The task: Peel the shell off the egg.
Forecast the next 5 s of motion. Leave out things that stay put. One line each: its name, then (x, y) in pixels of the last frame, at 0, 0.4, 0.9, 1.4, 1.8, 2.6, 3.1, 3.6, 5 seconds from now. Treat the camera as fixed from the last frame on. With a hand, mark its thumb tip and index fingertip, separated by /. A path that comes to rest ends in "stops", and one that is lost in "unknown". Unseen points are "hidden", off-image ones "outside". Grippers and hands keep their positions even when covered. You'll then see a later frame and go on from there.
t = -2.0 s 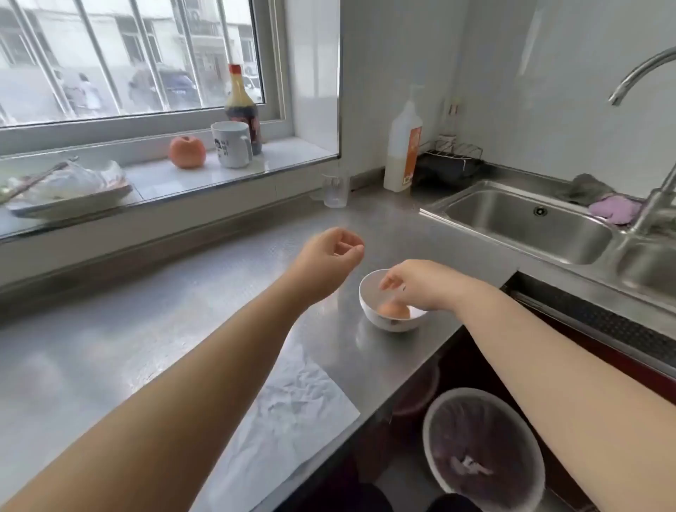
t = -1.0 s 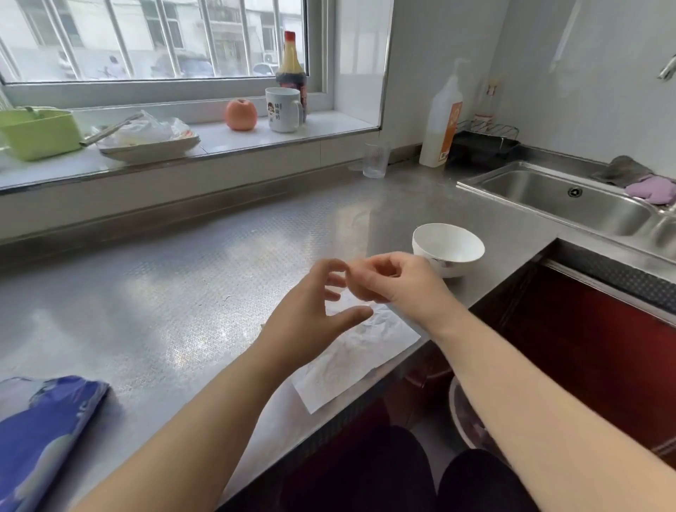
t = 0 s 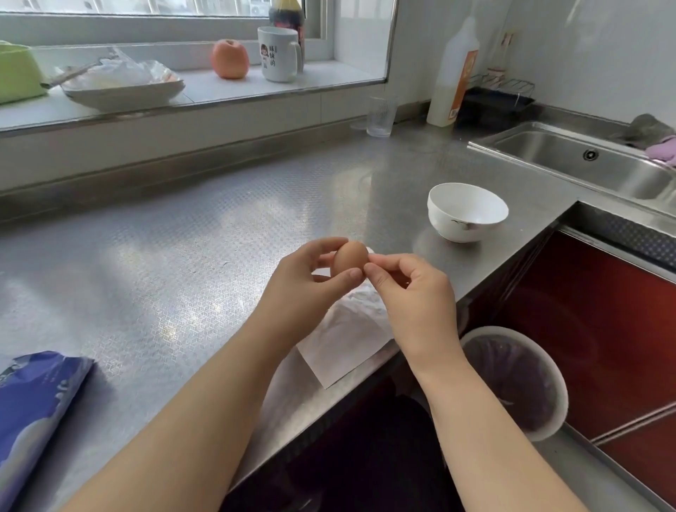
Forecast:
left hand: (362, 273)/(353, 242) (354, 269)/(348, 242) (357, 270)/(353, 246) (363, 268)/(348, 239) (358, 271)/(347, 239) (343, 261)/(337, 231) (360, 263)/(345, 234) (357, 262)/(347, 231) (346, 259)/(348, 230)
right hand: (368, 264)/(366, 256) (365, 261)/(361, 262) (366, 261)/(364, 267) (363, 259)/(360, 260) (366, 258)/(362, 265) (381, 288)/(363, 279) (363, 252)/(360, 253) (368, 250)/(370, 257) (358, 249)/(357, 250)

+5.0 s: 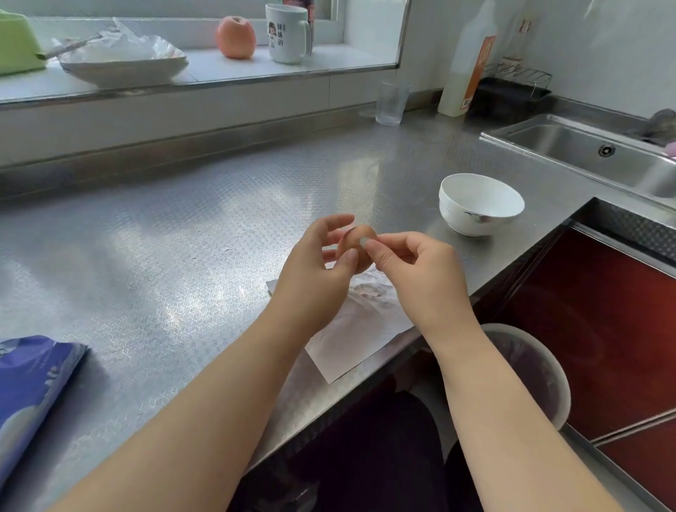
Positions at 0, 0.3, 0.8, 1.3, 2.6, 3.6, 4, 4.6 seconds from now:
white paper tissue: (352, 321) (352, 321) (352, 321) (352, 321) (360, 306) (356, 314) stops
left hand: (354, 249)/(357, 218) (375, 265)/(358, 221) (368, 261)/(356, 222) (364, 252)/(348, 221) (359, 260)/(345, 232) (368, 264)/(357, 226) (367, 259)/(353, 228) (356, 244)/(349, 220)
right hand: (367, 239)/(366, 239) (379, 239)/(373, 242) (387, 234)/(380, 246) (379, 258)/(370, 254) (402, 289)/(405, 296) (375, 244)/(377, 248) (373, 233)/(376, 242) (396, 260)/(380, 257)

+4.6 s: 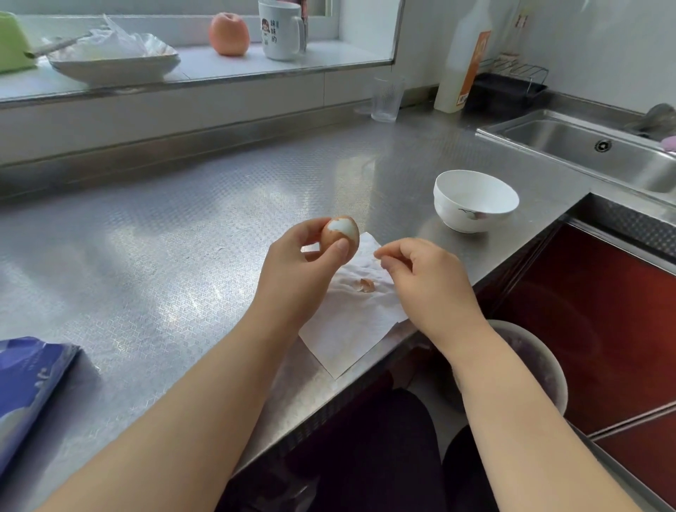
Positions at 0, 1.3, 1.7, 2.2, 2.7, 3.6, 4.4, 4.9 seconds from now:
left hand: (349, 242)/(342, 218) (360, 246)/(345, 217) (350, 234)/(342, 212) (355, 246)/(348, 216) (369, 251)/(355, 217) (345, 239)/(337, 223) (344, 240)/(335, 213) (355, 251)/(345, 215)
right hand: (390, 258)/(373, 255) (375, 225)/(368, 234) (375, 253)/(373, 258) (365, 231)/(363, 238) (375, 229)/(373, 242) (362, 271)/(358, 273) (382, 240)/(368, 235) (374, 223)/(366, 221)

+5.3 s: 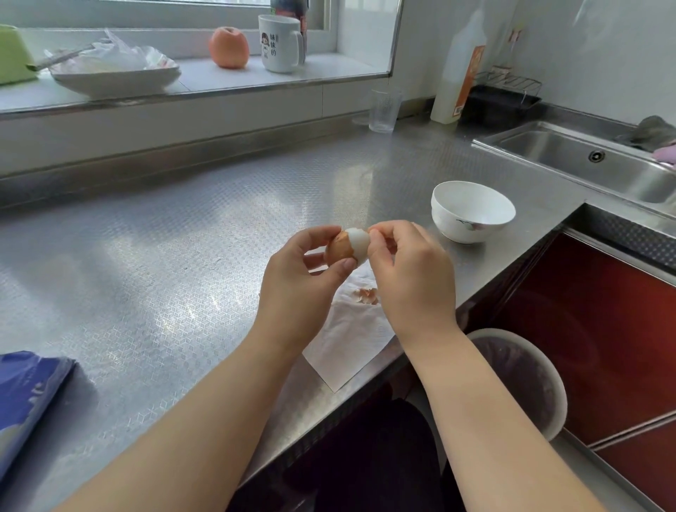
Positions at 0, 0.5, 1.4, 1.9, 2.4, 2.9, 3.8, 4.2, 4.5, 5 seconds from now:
brown boiled egg: (349, 247) (337, 240) (347, 241) (348, 242) (342, 237) (349, 241) (338, 232) (346, 232) (347, 235) (338, 232)
left hand: (354, 261)/(343, 227) (339, 250)/(331, 227) (351, 250)/(342, 231) (353, 252)/(341, 234) (340, 244)/(332, 233) (354, 252)/(343, 235) (329, 238)/(330, 227) (344, 244)/(344, 235) (348, 243)/(345, 236) (332, 238)/(333, 230)
right hand: (377, 230)/(375, 236) (369, 260)/(367, 265) (363, 232)/(361, 232) (371, 232)/(367, 238) (369, 267)/(369, 273) (371, 230)/(361, 235) (374, 263)/(367, 253) (359, 232)/(359, 227) (369, 231)/(365, 235) (370, 248)/(371, 257)

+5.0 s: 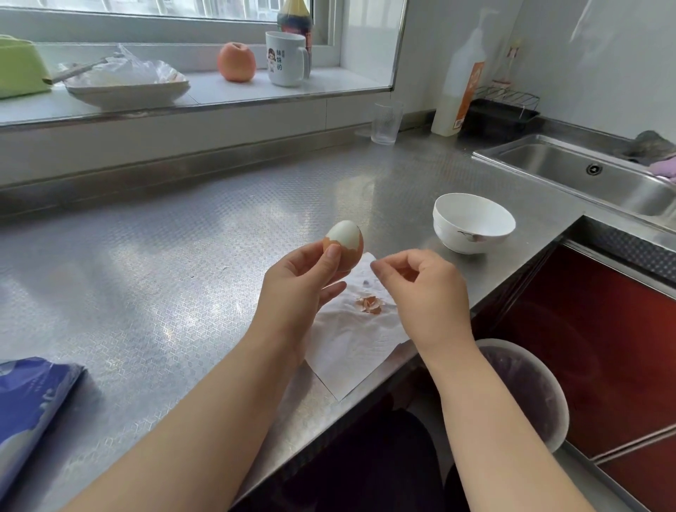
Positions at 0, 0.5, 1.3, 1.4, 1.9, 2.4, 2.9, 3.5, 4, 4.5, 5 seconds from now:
brown boiled egg: (343, 243) (356, 247) (360, 249) (360, 249) (349, 241) (362, 246) (360, 249) (354, 241) (362, 246) (354, 249) (350, 245)
left hand: (338, 248)/(338, 240) (356, 260)/(351, 251) (364, 263)/(356, 251) (358, 263)/(353, 250) (343, 251)/(343, 240) (357, 256)/(360, 244) (358, 259)/(360, 246) (346, 252)/(351, 239) (351, 256)/(357, 244) (358, 261)/(352, 246) (342, 254)/(346, 243)
right hand: (374, 259)/(375, 267) (371, 240)/(368, 245) (392, 235)/(383, 244) (393, 232)/(382, 242) (387, 269)/(374, 270) (376, 235)/(375, 223) (386, 235)/(379, 237) (379, 267)/(375, 265) (377, 232)/(374, 221) (380, 238)/(366, 240) (374, 267)/(368, 260)

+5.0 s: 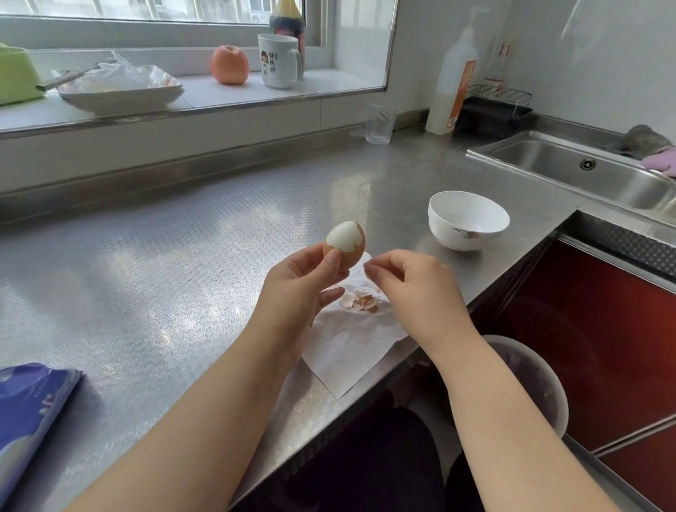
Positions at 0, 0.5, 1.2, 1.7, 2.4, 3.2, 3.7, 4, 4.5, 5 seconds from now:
brown boiled egg: (345, 244) (347, 241) (341, 242) (353, 251) (354, 256) (350, 247) stops
right hand: (369, 265)/(364, 259) (360, 235)/(365, 235) (371, 262)/(366, 250) (368, 239)/(362, 225) (382, 236)/(372, 240) (361, 232)/(359, 235) (376, 236)/(362, 239) (379, 233)/(370, 242) (366, 264)/(367, 271) (364, 249)/(362, 244)

